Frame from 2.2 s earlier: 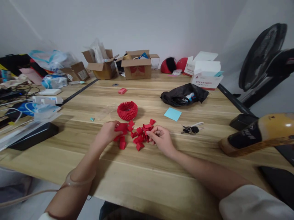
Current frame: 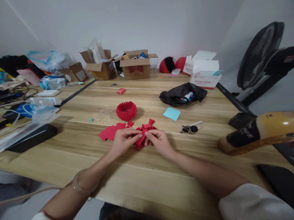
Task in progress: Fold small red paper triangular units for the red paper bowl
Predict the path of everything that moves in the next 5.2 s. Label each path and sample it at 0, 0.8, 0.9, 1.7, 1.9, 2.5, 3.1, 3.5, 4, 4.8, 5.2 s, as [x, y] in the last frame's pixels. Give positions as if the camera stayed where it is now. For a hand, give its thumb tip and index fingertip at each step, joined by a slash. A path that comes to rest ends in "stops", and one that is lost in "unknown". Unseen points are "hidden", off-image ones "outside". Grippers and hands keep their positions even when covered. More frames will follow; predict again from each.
right hand: [145, 132]/[144, 141] [146, 132]/[145, 139] [145, 132]/[145, 139] [146, 132]/[148, 139] [146, 132]/[147, 139] [141, 137]/[144, 143] [145, 134]/[146, 138] [144, 136]/[143, 139] [142, 138]/[142, 136] [144, 135]/[146, 135] [144, 135]/[147, 136]

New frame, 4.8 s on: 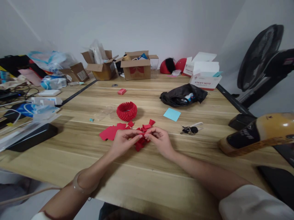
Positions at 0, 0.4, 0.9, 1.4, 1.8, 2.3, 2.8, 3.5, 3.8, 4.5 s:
left hand: [142, 137]/[144, 134] [142, 136]/[144, 134] [142, 136]/[145, 135] [142, 135]/[143, 135] [142, 136]/[142, 133] [127, 123]/[128, 122] [124, 131]/[123, 128] [116, 126]/[117, 124] [117, 127]/[116, 128] [112, 127]/[115, 127]
right hand: [144, 135]/[147, 136] [144, 136]/[147, 136] [144, 136]/[147, 136] [145, 135]/[146, 136] [145, 135]/[147, 137] [148, 131]/[152, 140] [156, 125]/[158, 141] [154, 126]/[156, 141] stops

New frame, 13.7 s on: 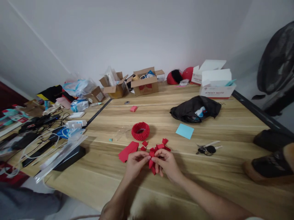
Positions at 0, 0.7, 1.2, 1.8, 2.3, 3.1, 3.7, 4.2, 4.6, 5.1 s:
right hand: [151, 158]/[155, 158] [154, 159]/[154, 163] [154, 157]/[153, 162] [150, 164]/[153, 169] [148, 167]/[152, 171] [151, 163]/[151, 165] [152, 160]/[153, 160] [152, 161]/[154, 161] [151, 161]/[153, 162] [151, 162]/[154, 164]

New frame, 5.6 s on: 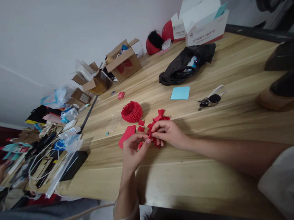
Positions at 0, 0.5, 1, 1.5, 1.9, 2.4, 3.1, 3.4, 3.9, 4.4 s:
small red paper piece: hidden hidden hidden [129, 133] [124, 125] [147, 132] [148, 141] [147, 135] [150, 139] [149, 139]
left hand: [150, 140]/[149, 138] [150, 137]/[147, 136] [145, 133]/[147, 136] [130, 139]/[128, 135] [119, 133]/[120, 133] [145, 137]/[140, 136] [145, 138]/[144, 136] [143, 135]/[141, 130] [150, 140]/[145, 135] [148, 140]/[146, 136]
right hand: [149, 136]/[152, 134] [148, 142]/[147, 135] [149, 136]/[148, 134] [152, 128]/[156, 134] [152, 128]/[153, 133] [149, 135]/[156, 135] [147, 142]/[148, 139] [147, 137]/[151, 137] [147, 136]/[152, 139] [147, 135]/[153, 139]

